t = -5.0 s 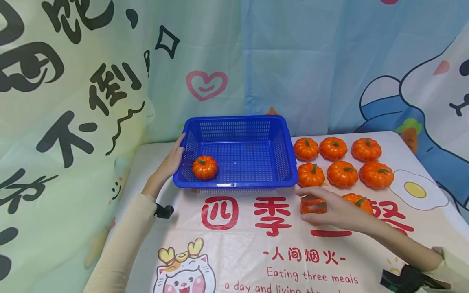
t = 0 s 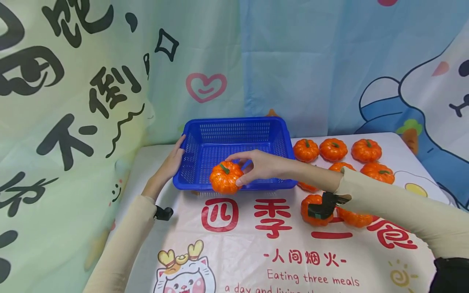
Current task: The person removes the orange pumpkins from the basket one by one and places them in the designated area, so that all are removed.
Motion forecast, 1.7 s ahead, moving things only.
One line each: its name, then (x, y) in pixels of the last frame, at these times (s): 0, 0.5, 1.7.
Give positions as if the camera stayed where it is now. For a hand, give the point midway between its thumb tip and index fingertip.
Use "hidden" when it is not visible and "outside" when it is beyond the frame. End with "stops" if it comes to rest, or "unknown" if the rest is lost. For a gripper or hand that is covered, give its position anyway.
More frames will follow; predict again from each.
orange pumpkin: (226, 177) (260, 193) hidden
right hand: (237, 171) (270, 186) unknown

